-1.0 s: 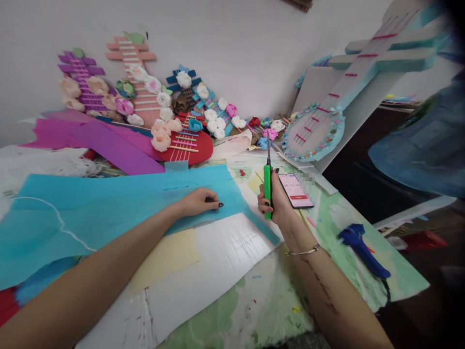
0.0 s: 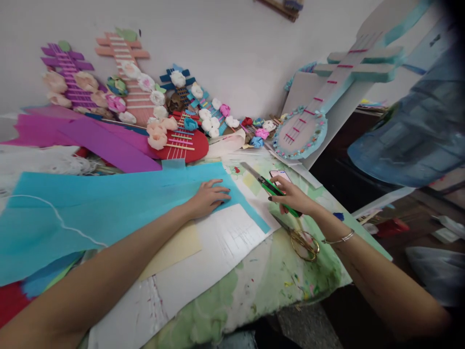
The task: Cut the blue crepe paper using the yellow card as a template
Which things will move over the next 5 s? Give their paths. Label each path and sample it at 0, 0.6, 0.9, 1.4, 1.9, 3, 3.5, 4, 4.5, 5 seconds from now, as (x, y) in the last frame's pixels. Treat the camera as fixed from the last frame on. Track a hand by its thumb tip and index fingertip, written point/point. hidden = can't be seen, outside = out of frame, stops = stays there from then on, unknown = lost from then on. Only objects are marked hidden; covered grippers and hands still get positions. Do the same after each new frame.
green utility knife: (273, 191) (268, 196) (267, 194) (262, 192) (259, 194) (264, 198) (263, 197) (262, 199) stops
right hand: (270, 198)/(270, 185) (279, 201)/(268, 196) (277, 199)/(269, 193) (273, 195)/(264, 190) (271, 195)/(259, 191) (276, 199)/(264, 196) (274, 199)/(262, 195) (276, 200)/(265, 197) (270, 200)/(258, 196) (269, 201)/(259, 197)

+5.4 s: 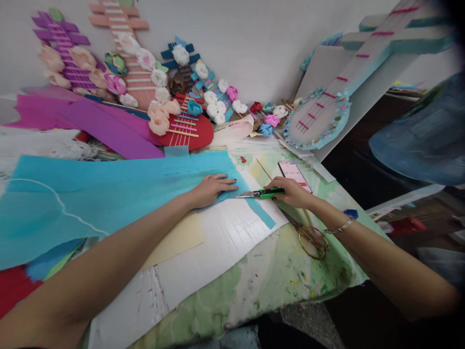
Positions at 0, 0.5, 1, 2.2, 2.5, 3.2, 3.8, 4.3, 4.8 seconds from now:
green utility knife: (266, 194) (268, 194) (265, 195) (259, 196) (260, 196) (260, 197) (256, 202) (268, 179) (266, 181)
left hand: (221, 188)/(238, 189) (220, 187)/(238, 189) (222, 188)/(238, 189) (221, 188)/(238, 189) (221, 187)/(238, 189) (222, 187)/(238, 189) (222, 188)/(238, 189) (220, 179)/(222, 169) (222, 170)/(221, 164)
right hand: (277, 197)/(265, 192) (279, 197)/(268, 191) (276, 199)/(264, 194) (270, 199)/(258, 194) (272, 201)/(260, 195) (271, 201)/(259, 195) (269, 204)/(257, 200) (272, 190)/(272, 181) (280, 193)/(273, 184)

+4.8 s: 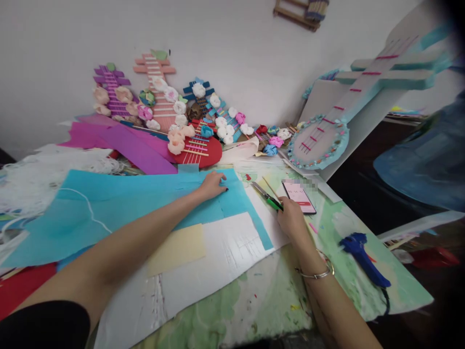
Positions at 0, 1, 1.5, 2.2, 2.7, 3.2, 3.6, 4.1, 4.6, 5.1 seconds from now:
green utility knife: (270, 199) (269, 202) (269, 202) (276, 209) stops
gold scissors: (305, 257) (305, 257) (305, 257) (305, 257) (311, 261) (314, 246) (299, 205) (280, 200) (276, 200) (275, 202)
small blue crepe paper square: hidden (216, 169) (199, 172) (187, 183) stops
narrow blue crepe paper strip: hidden hidden hidden hidden (269, 237) (259, 226) (262, 223) (263, 222) (265, 218) (265, 219)
left hand: (228, 186)/(227, 181) (221, 155)/(220, 156) (208, 156)/(204, 156) (214, 173)/(213, 168) (263, 244)/(262, 244) (259, 243)/(267, 243) (269, 239)/(274, 239) (272, 242)/(278, 236) stops
right hand: (283, 211)/(276, 202) (276, 209)/(272, 200) (273, 210)/(270, 202) (294, 206)/(292, 206) (322, 255)/(313, 253) (325, 257)/(312, 248) (305, 217)/(294, 218) (284, 209)/(279, 220) (283, 210)/(275, 220) (281, 211)/(272, 220)

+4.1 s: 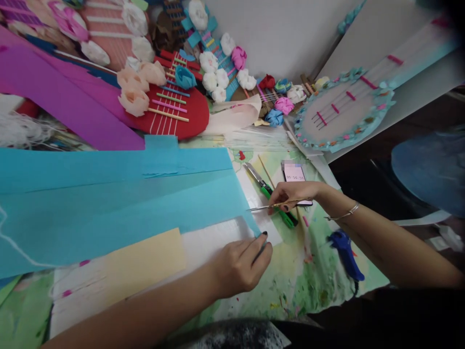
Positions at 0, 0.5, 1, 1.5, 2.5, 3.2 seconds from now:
gold scissors: (280, 205) (275, 204) (274, 207) (273, 209) (288, 214) (297, 244)
narrow blue crepe paper strip: (254, 228) (258, 227) (258, 229) (258, 230) (271, 253) (275, 268)
left hand: (263, 257)/(270, 248) (265, 263)/(274, 248) (267, 262)/(274, 249) (267, 263)/(274, 251) (275, 286)/(269, 287) (265, 305)/(260, 305)
right hand: (283, 214)/(272, 217) (281, 213)/(268, 216) (279, 216)/(265, 219) (278, 220)/(266, 220) (294, 227)/(284, 222) (303, 254)/(299, 249)

